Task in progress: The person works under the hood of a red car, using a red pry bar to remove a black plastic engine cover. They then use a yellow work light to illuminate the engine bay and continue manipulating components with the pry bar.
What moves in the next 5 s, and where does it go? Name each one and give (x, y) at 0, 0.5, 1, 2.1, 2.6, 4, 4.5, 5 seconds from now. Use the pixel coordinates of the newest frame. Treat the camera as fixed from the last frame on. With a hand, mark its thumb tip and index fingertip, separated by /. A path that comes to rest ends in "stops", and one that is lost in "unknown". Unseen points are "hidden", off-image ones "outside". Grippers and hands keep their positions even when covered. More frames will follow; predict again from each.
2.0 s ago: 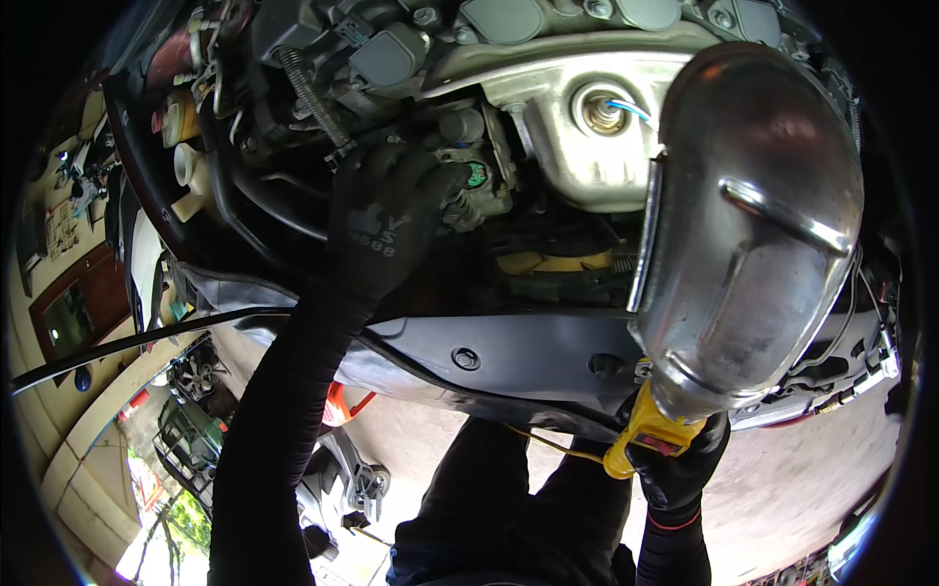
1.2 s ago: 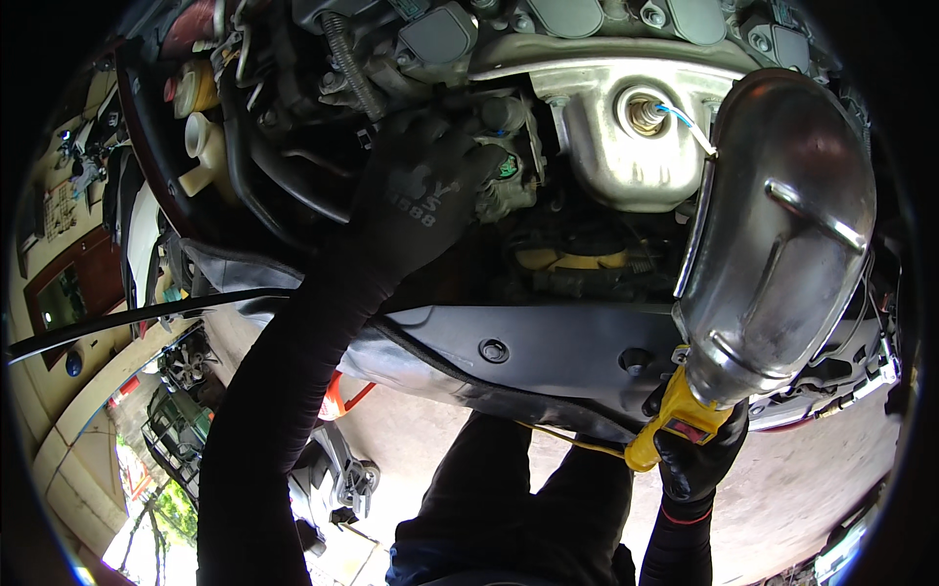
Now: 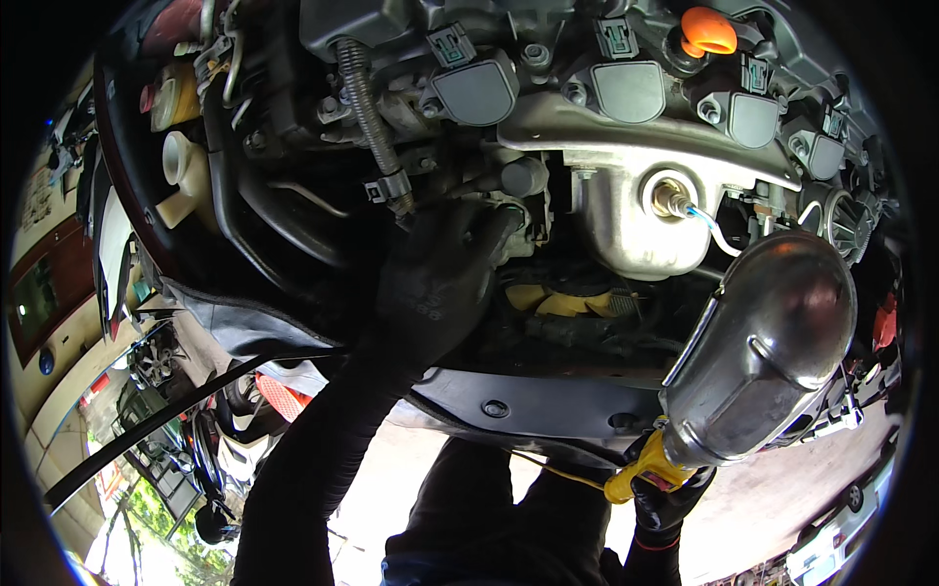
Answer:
work light with yellow handle and metal shade: (738, 374) (715, 388) (707, 413) (712, 325) (654, 321) (631, 389) (609, 458) (603, 449)
left hand: (482, 255)/(511, 214) (493, 249)/(498, 229) (491, 258)/(508, 234) (494, 236)/(497, 204) (479, 213)/(500, 175) (478, 254)/(505, 227) (487, 247)/(494, 212) (497, 249)/(498, 215)
right hand: (611, 478)/(694, 433) (615, 496)/(673, 439) (608, 497)/(674, 459) (619, 472)/(679, 405) (578, 476)/(637, 418) (559, 489)/(590, 453) (559, 465)/(604, 417) (547, 459)/(590, 412)

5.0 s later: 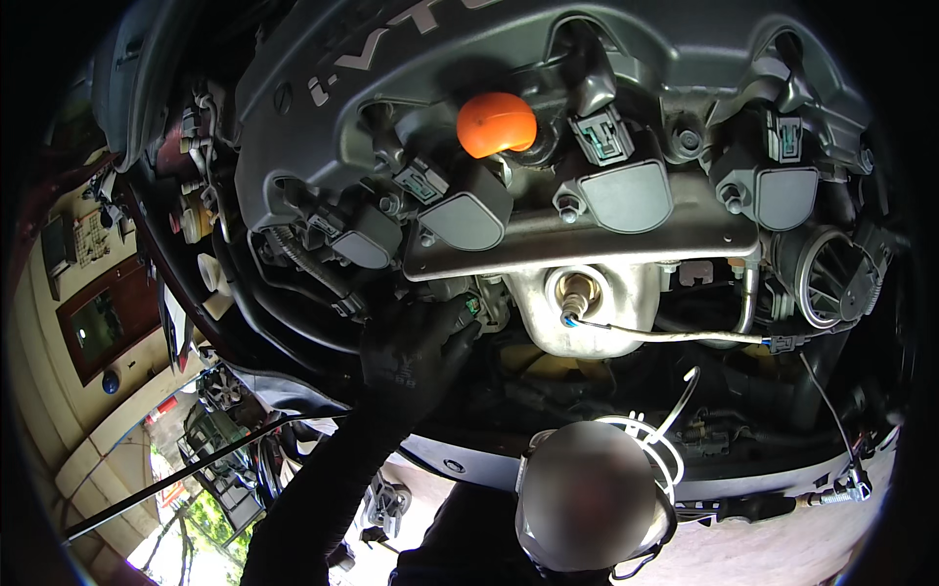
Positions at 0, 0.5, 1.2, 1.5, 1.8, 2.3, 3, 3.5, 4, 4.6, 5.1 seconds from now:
work light with yellow handle and metal shade: (591, 498) (601, 472) (394, 471) (272, 402) (296, 341) (298, 382) (288, 375) stops
red pry bar: hidden hidden (474, 496) (588, 477) (592, 417) (588, 414) (572, 403) (569, 404) (569, 403) (562, 398) (549, 417)
left hand: (463, 329)/(458, 301) (432, 356)/(442, 314) (391, 515)/(355, 483) (303, 454)/(296, 432) (314, 411)/(305, 387) (324, 443)/(280, 443) (414, 296)/(422, 305) (405, 291)/(416, 293) (414, 293)/(426, 291) (444, 323)/(438, 301) (470, 320)/(464, 286)
right hand: (535, 504)/(581, 463) (544, 532)/(590, 494) (434, 547)/(440, 515) (526, 493)/(540, 475) (545, 444)/(553, 424) (542, 441)/(549, 427) (533, 444)/(531, 426) (531, 445)/(527, 431) (529, 445)/(528, 430) (521, 450)/(523, 432) (499, 474)/(514, 448)

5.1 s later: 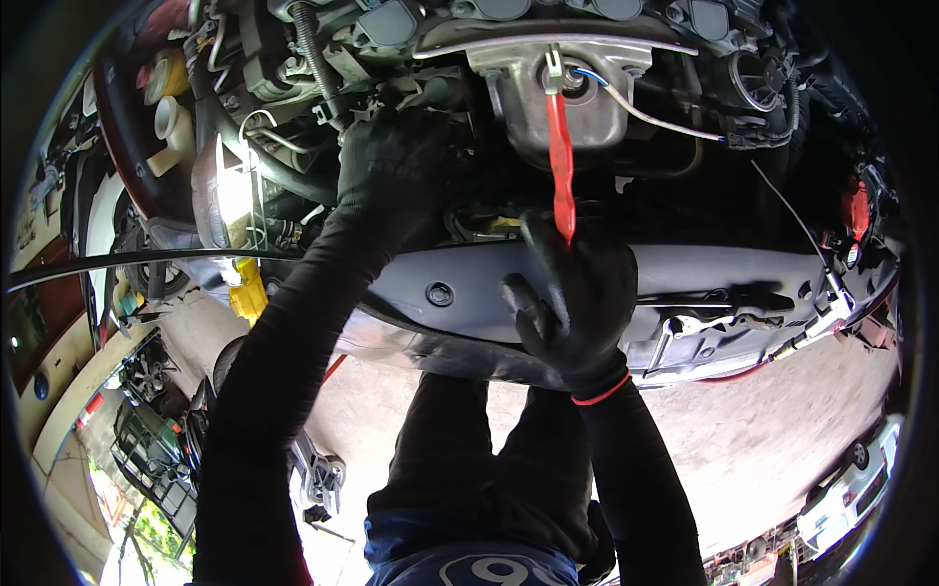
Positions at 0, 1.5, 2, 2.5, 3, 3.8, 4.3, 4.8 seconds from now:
work light with yellow handle and metal shade: (229, 223) (229, 223) (229, 223) (255, 216) (261, 72) (363, 38) (338, 95) (336, 96)
red pry bar: (562, 176) (526, 162) (523, 159) (538, 135) (604, 98) (604, 100) (589, 100) (575, 98)
left hand: (446, 149)/(446, 112) (447, 151)/(450, 124) (415, 187)/(421, 154) (278, 301)/(252, 299) (165, 184)/(135, 161) (247, 129)/(221, 96) (233, 170)/(210, 122) (230, 167)/(199, 125)
right hand: (504, 279)/(530, 217) (566, 185)/(560, 164) (563, 188)/(563, 172) (593, 172)/(592, 157) (643, 166)/(637, 140) (647, 172)/(641, 144) (631, 170)/(629, 149) (623, 166)/(622, 145)

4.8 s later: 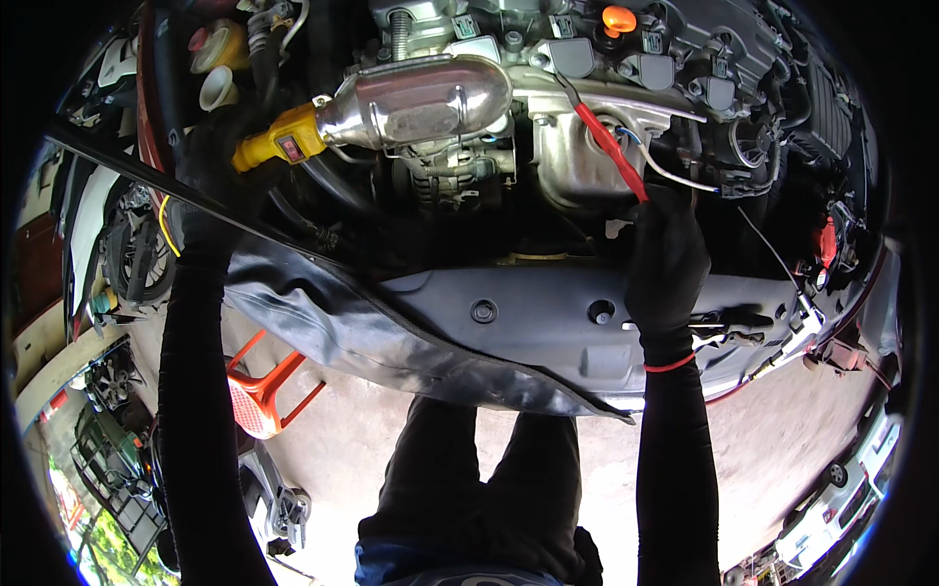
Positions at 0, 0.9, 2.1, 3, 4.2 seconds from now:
red pry bar: (612, 151) (571, 211) (553, 197) (545, 205) (538, 208)
left hand: (269, 161)/(251, 106) (488, 185)/(474, 162) (465, 186)/(469, 157) (467, 176)/(465, 151) (479, 180)/(476, 152)
right hand: (645, 210)/(645, 192) (617, 235)/(612, 217) (584, 224)/(583, 205) (612, 242)/(592, 213) (598, 241)/(598, 235)

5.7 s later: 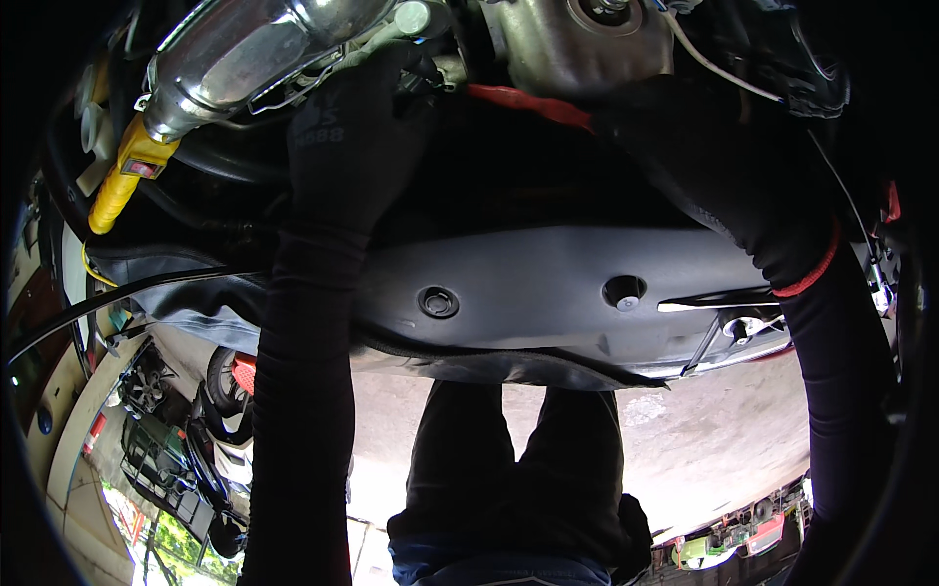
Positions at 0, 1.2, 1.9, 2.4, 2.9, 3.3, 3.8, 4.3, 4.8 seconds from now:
red pry bar: (537, 104) (535, 110) (534, 111) (533, 107) (530, 112) (529, 117) stops
left hand: (431, 105)/(413, 57) (431, 102)/(413, 63) (427, 99)/(415, 65) (425, 99)/(411, 61) (410, 103)/(398, 90) (407, 117)/(391, 101) (390, 123)/(383, 96) (409, 124)/(397, 98) (399, 128)/(392, 96)
right hand: (658, 131)/(633, 110) (652, 135)/(624, 107) (646, 135)/(618, 104) (646, 143)/(618, 110) (657, 147)/(631, 110) (631, 175)/(604, 138) (626, 185)/(607, 154) (613, 176)/(611, 162) (610, 167)/(616, 165)

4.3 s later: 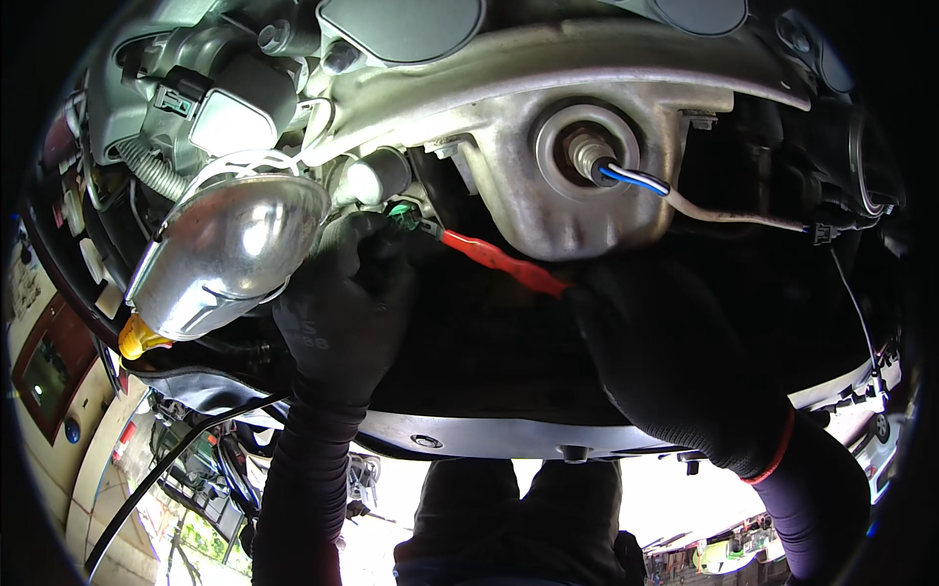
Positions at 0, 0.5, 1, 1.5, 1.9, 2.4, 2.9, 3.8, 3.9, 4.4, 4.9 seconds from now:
left hand: (394, 256)/(379, 227) (386, 259)/(373, 229) (395, 258)/(366, 234) (403, 253)/(373, 233) (409, 262)/(375, 227) (406, 251)/(374, 226) (404, 250)/(375, 225) (409, 254)/(373, 223) (412, 257)/(374, 224) (410, 249)/(380, 222) (411, 247)/(380, 222)
right hand: (592, 322)/(592, 305) (587, 322)/(595, 315) (593, 315)/(601, 310) (608, 321)/(592, 293) (611, 314)/(595, 286) (608, 308)/(593, 288) (610, 310)/(592, 288) (618, 323)/(594, 288) (612, 321)/(587, 287) (625, 317)/(590, 286) (621, 311)/(588, 281)

